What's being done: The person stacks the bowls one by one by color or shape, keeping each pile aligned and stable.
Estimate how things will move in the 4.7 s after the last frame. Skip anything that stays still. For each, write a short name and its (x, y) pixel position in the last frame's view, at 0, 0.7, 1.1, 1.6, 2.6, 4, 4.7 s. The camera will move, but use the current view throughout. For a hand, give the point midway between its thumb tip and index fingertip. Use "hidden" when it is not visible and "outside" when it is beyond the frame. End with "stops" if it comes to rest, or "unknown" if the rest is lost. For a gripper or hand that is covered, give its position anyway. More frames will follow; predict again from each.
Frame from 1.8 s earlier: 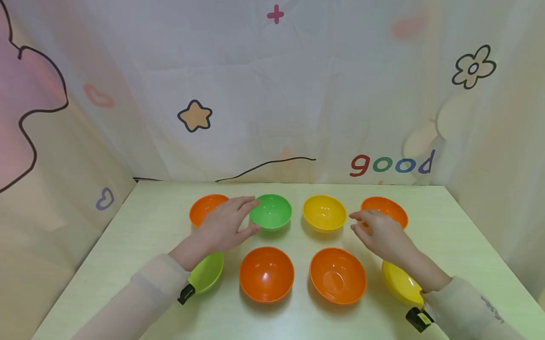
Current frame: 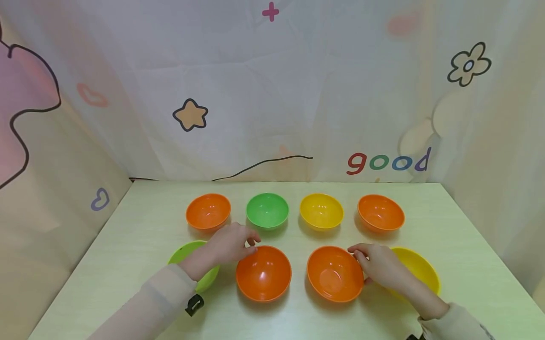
large orange bowl: (263, 274) (263, 274) (263, 274) (263, 274) (264, 275) (280, 251) (301, 250)
left hand: (260, 243) (261, 244) (262, 244) (261, 244) (261, 247) (275, 223) (295, 220)

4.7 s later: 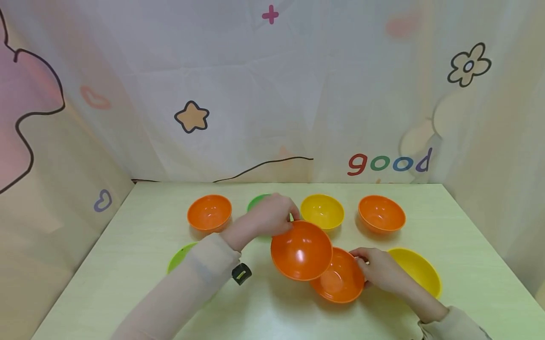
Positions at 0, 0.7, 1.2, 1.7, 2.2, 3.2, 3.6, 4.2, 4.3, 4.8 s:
large orange bowl: (301, 250) (325, 260) (333, 264) (335, 268) (336, 270) stops
left hand: (295, 221) (314, 230) (321, 233) (323, 238) (323, 239) (324, 243) stops

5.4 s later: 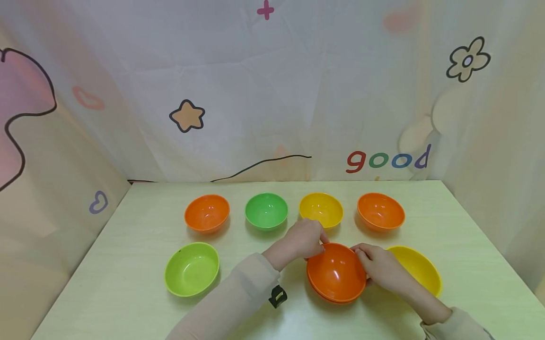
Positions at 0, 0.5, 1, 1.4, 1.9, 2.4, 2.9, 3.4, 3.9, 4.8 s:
left hand: (323, 243) (324, 244) (322, 239) (307, 235) (275, 232) (237, 227) (204, 227) (189, 231) (187, 239) (190, 248)

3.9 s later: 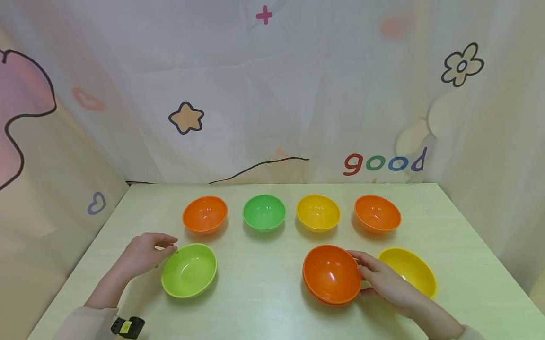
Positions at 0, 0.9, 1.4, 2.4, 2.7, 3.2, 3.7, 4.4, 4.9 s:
lime green bowl: (189, 270) (189, 270) (189, 271) (190, 270) (191, 268) (203, 262) (225, 250) (253, 243) (272, 241)
left hand: (185, 240) (188, 249) (188, 250) (188, 250) (190, 248) (202, 242) (221, 228) (247, 219) (265, 216)

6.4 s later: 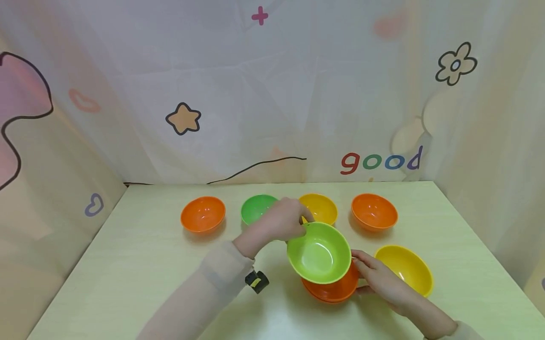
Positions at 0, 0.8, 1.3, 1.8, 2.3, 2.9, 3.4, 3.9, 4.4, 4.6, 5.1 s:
lime green bowl: (318, 253) (332, 267) (332, 269) stops
left hand: (306, 224) (318, 236) (318, 239) stops

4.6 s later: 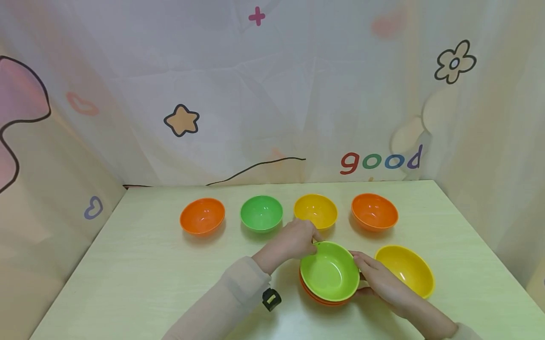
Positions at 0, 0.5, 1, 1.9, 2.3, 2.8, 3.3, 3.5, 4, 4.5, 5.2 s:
left hand: (317, 242) (316, 242) (319, 240) (304, 240) (302, 246) (304, 250) stops
right hand: (344, 250) (344, 250) (344, 250) (344, 250) (345, 251) (344, 250) (344, 250) (344, 250) (345, 250) (350, 244) (363, 246)

